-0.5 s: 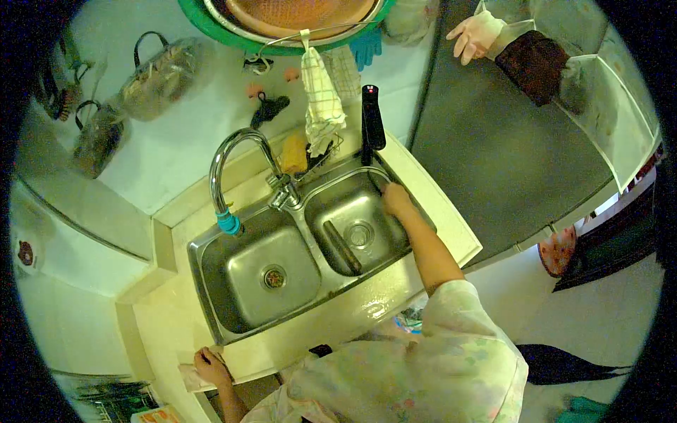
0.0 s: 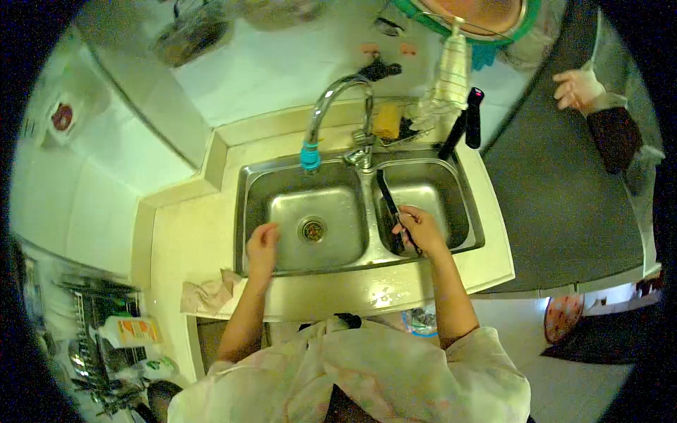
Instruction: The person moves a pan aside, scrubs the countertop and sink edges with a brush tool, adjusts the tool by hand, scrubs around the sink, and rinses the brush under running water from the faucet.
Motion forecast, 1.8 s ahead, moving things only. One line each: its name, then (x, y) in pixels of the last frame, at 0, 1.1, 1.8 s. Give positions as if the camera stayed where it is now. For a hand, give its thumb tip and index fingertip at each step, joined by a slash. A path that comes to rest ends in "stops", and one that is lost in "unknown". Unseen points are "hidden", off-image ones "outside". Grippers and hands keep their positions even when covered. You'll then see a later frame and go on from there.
long black cleaning brush: (396, 213) (339, 204) (344, 191)
left hand: (273, 230)/(273, 225) (318, 192)/(324, 193) (326, 183)/(332, 186)
right hand: (401, 215)/(398, 207) (344, 174)/(352, 173) (323, 191)/(324, 181)

